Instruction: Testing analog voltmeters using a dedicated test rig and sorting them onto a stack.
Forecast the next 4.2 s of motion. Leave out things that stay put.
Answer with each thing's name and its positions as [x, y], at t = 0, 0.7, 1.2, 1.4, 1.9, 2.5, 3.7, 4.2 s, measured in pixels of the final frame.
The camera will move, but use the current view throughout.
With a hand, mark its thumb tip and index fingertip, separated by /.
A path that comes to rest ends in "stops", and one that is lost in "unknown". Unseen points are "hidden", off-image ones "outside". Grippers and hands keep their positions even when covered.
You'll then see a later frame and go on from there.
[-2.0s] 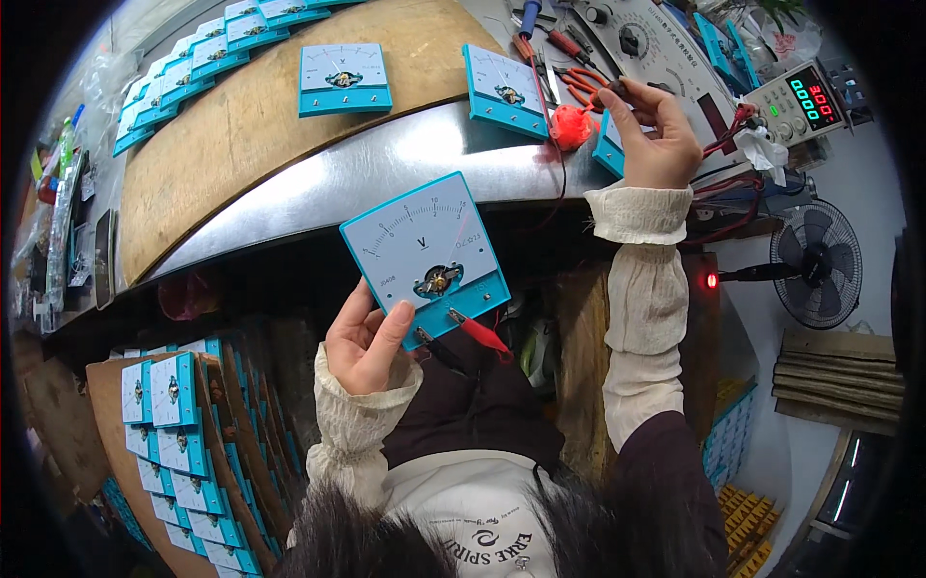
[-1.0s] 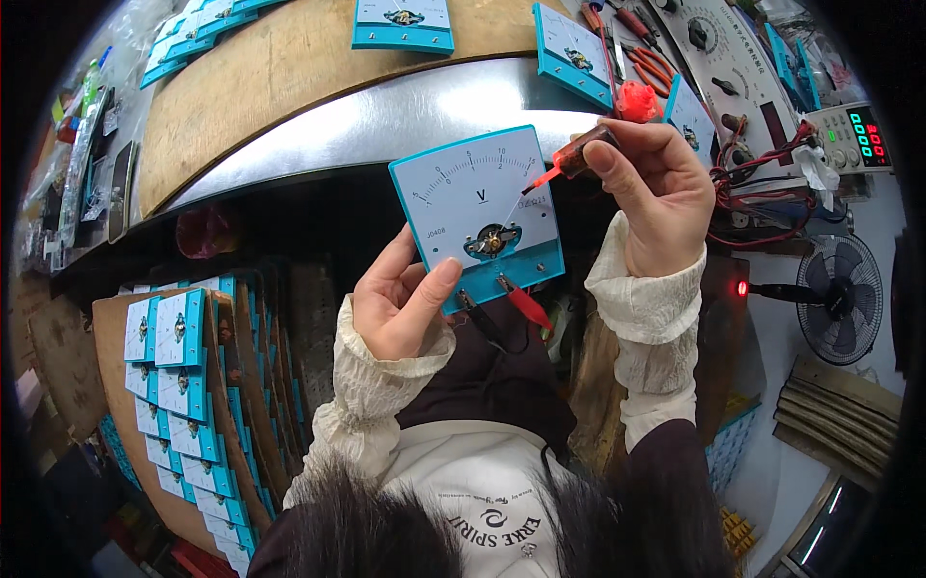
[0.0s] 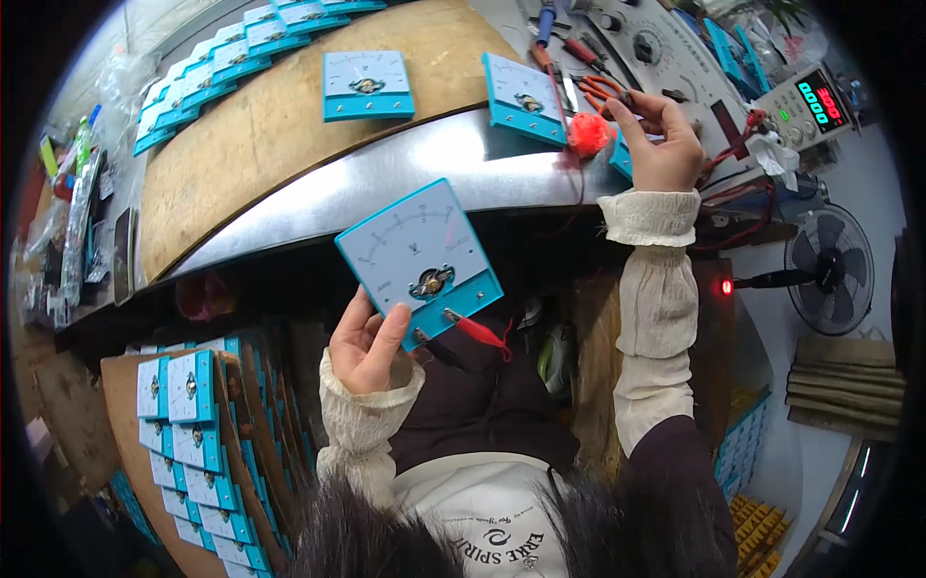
teal analog voltmeter: [420, 264] [571, 334] [706, 417] [706, 417] [706, 415] [719, 376] [419, 307] [461, 296]
red alligator clip lead: [477, 331] [585, 383] [686, 438] [685, 437] [685, 437] [697, 402] [458, 367] [494, 360]
black alligator clip lead: [438, 353] hidden hidden hidden hidden hidden [420, 383] [458, 375]
left hand: [400, 314]/[386, 270] [529, 399]/[521, 334] [534, 360]/[543, 311] [525, 367]/[536, 325] [482, 278]/[503, 275] [488, 287]/[511, 286] [403, 349]/[395, 305] [439, 338]/[433, 299]
right hand: [616, 105]/[634, 94] [544, 390]/[628, 339] [685, 411]/[709, 438] [685, 410]/[710, 438] [683, 409]/[711, 437] [691, 373]/[725, 395] [461, 382]/[463, 365] [492, 374]/[500, 358]

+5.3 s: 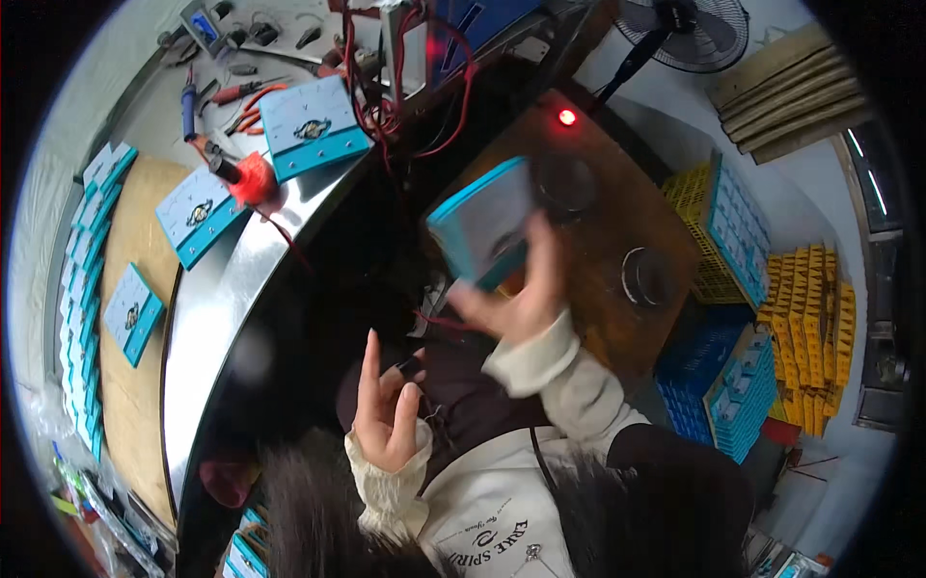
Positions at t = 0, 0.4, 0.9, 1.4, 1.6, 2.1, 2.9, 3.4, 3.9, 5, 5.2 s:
teal analog voltmeter: [485, 224] [602, 148] [320, 375] [290, 415] [296, 405] [310, 379] [337, 351] [304, 371] [345, 348] outside outside
red alligator clip lead: hidden hidden [358, 420] [350, 437] [354, 429] [378, 404] [399, 385] [372, 403] [410, 387] [356, 348] [355, 300]
black alligator clip lead: hidden hidden hidden [339, 469] [346, 461] [359, 440] [375, 420] [355, 436] [386, 417] hidden hidden
left hand: [408, 389]/[373, 340] [374, 395]/[348, 366] [333, 429]/[305, 412] [302, 461]/[275, 433] [307, 453]/[281, 424] [317, 427]/[295, 398] [335, 402]/[314, 368] [308, 420]/[294, 389] [342, 400]/[324, 366] outside outside
right hand: [468, 295]/[531, 216] [565, 168]/[609, 150] [351, 435]/[331, 349] [355, 445]/[345, 427] [360, 438]/[352, 421] [380, 415]/[376, 395] [397, 399]/[399, 376] [374, 415]/[374, 392] [408, 400]/[411, 376] [351, 364]/[341, 346] [348, 319]/[339, 298]

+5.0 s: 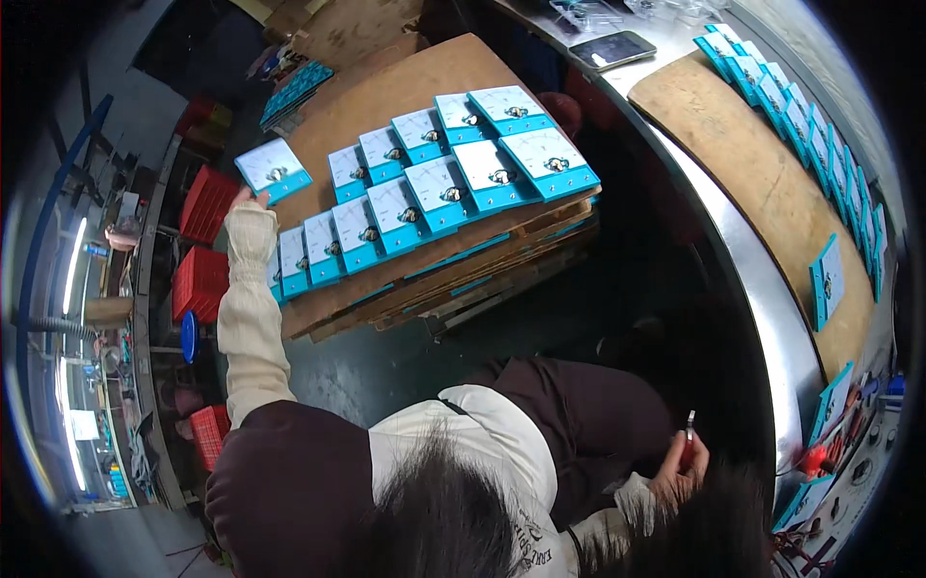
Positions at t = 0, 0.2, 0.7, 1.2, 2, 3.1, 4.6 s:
teal analog voltmeter: [273, 171] [319, 185] stops
teal analog voltmeter: [826, 282] [826, 282] [826, 282] [826, 282] [759, 262] [738, 426] outside
red alligator clip lead: [687, 445] [711, 461] [676, 473] [641, 478] [660, 456] [684, 488] outside
black alligator clip lead: hidden hidden [680, 459] [645, 465] hidden [681, 450] hidden
left hand: [269, 188]/[267, 179] [301, 202]/[292, 201] [674, 179]/[697, 155] [779, 256]/[778, 251] [730, 272]/[729, 256] [710, 422]/[725, 382] [681, 471]/[710, 466]
right hand: [681, 435]/[693, 429] [705, 449]/[717, 444] [672, 465]/[684, 465] [639, 468]/[649, 472] [658, 439]/[666, 445] [678, 480]/[691, 488] outside

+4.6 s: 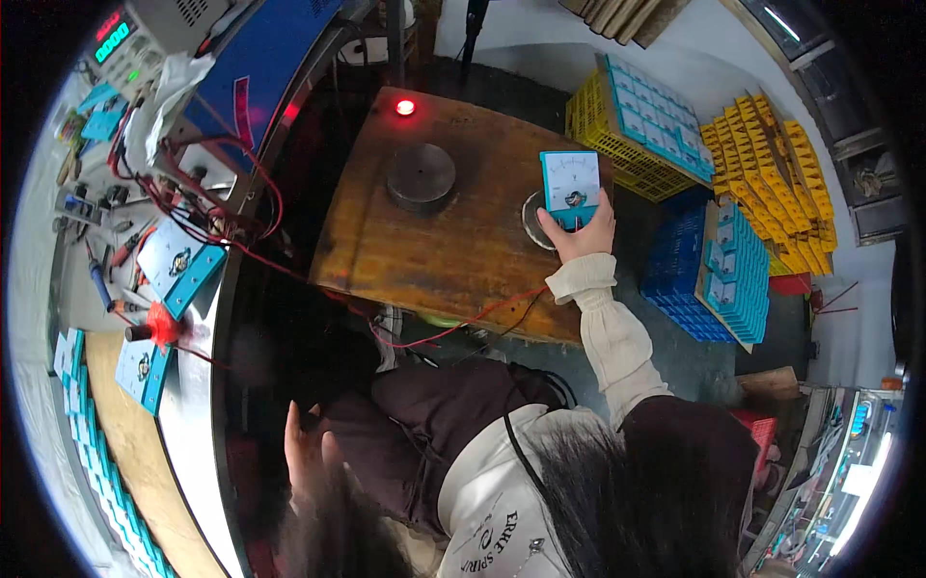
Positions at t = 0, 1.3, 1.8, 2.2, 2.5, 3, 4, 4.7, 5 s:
teal analog voltmeter: [570, 188] [575, 197] [576, 193] [428, 283] [309, 363] [301, 495] [295, 474] [290, 468] [261, 481]
red alligator clip lead: [579, 225] [582, 232] hidden hidden hidden [357, 487] [343, 469] [337, 463] [326, 437]
black alligator clip lead: hidden hidden hidden hidden hidden [355, 524] [351, 498] [345, 495] [322, 459]
left hand: [328, 433]/[294, 400] [353, 437]/[337, 397] [398, 442]/[395, 402] [358, 442]/[323, 427] [332, 478]/[300, 461] [329, 525]/[292, 513] [320, 510]/[290, 496] [311, 503]/[282, 493] [297, 510]/[284, 511]
right hand: [544, 211]/[604, 190] [549, 222]/[609, 197] [548, 224]/[599, 195] [459, 220]/[513, 170] [334, 420]/[308, 354] [357, 500]/[352, 480] [350, 477]/[337, 462] [347, 469]/[334, 457] [329, 453]/[313, 438]

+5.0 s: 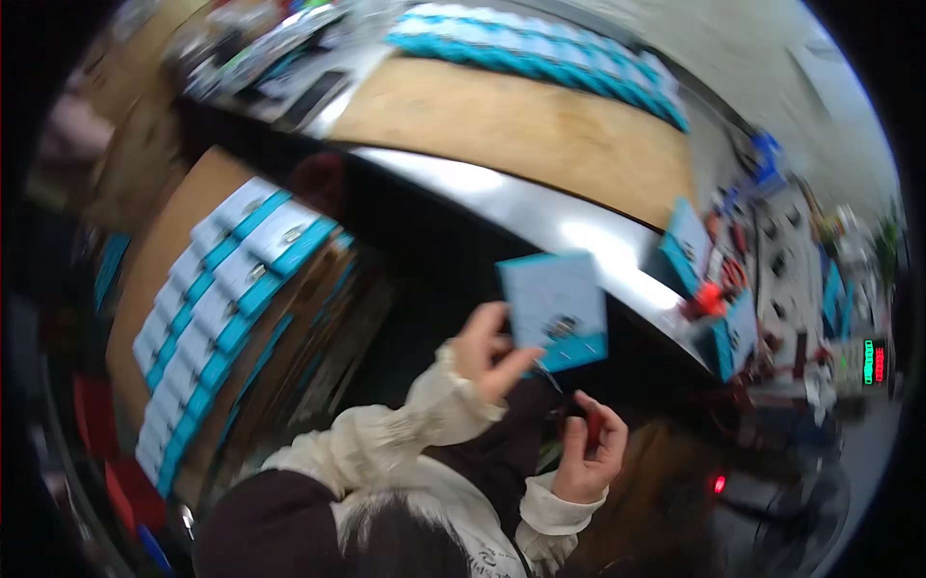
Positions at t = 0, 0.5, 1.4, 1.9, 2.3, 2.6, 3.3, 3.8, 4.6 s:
teal analog voltmeter: [554, 312] [90, 374] [122, 376] [141, 376] stops
teal analog voltmeter: [408, 34] [408, 34] [408, 34] [404, 32] [373, 63] [459, 100] [492, 122] [532, 262] [587, 331]
teal analog voltmeter: [439, 38] [439, 38] [439, 38] [441, 37] [416, 62] [511, 108] [546, 116] stops
teal analog voltmeter: [473, 43] [473, 43] [473, 43] [473, 43] [471, 70] [574, 141] [602, 150] stops
red alligator clip lead: [593, 425] [558, 371] [553, 400] [561, 439] [568, 434] [583, 430] [589, 422] [566, 414] [585, 415]
black alligator clip lead: [564, 402] hidden hidden hidden hidden hidden [584, 407] [557, 392] [548, 389]
left hand: [531, 354]/[514, 319] [98, 395]/[92, 385] [385, 83]/[437, 52] [417, 61]/[456, 39] [410, 115]/[435, 72] [497, 141]/[535, 118] [471, 174]/[483, 140] [495, 286]/[503, 258] [554, 345]/[558, 310]
right hand: [574, 416]/[592, 407] [545, 365]/[553, 357] [543, 400]/[556, 394] [550, 434]/[563, 433] [561, 437]/[572, 435] [576, 429]/[586, 425] [580, 414]/[592, 413] [545, 401]/[561, 398] [574, 411]/[590, 415]

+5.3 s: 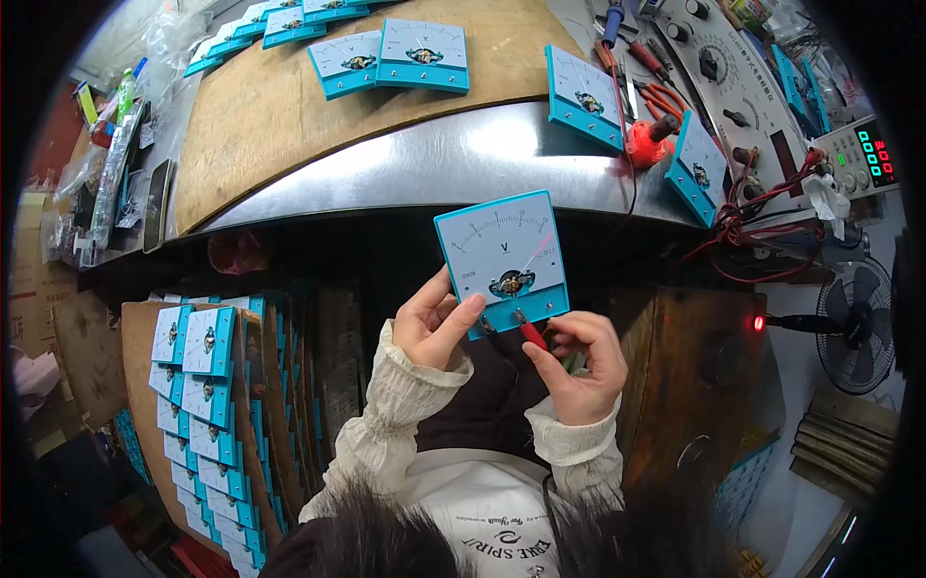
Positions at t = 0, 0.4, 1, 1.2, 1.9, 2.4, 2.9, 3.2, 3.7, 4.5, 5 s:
teal analog voltmeter: [503, 263] [581, 307] [726, 456] [725, 455] [725, 456] [735, 436] [752, 355] [671, 327] [459, 307] [517, 297] [524, 291]
red alligator clip lead: [531, 334] hidden hidden hidden [691, 464] hidden hidden hidden [493, 364] [541, 363] [546, 359]
black alligator clip lead: [499, 344] hidden hidden hidden hidden hidden hidden hidden [456, 372] [503, 369] [508, 365]
left hand: [475, 300]/[467, 256] [529, 364]/[525, 313] [572, 400]/[605, 359] [557, 402]/[585, 361] [537, 384]/[565, 344] [538, 383]/[556, 340] [483, 394]/[492, 356] [540, 369]/[535, 322] [441, 336]/[435, 285] [486, 330]/[482, 295] [493, 327]/[489, 289]
right hand: [525, 347]/[557, 320] [521, 367]/[629, 306] [696, 435]/[718, 474] [696, 435]/[714, 475] [697, 437]/[715, 475] [701, 420]/[729, 451] [729, 343]/[753, 369] [631, 337]/[698, 333] [485, 377]/[494, 360] [533, 369]/[545, 357] [537, 367]/[549, 352]

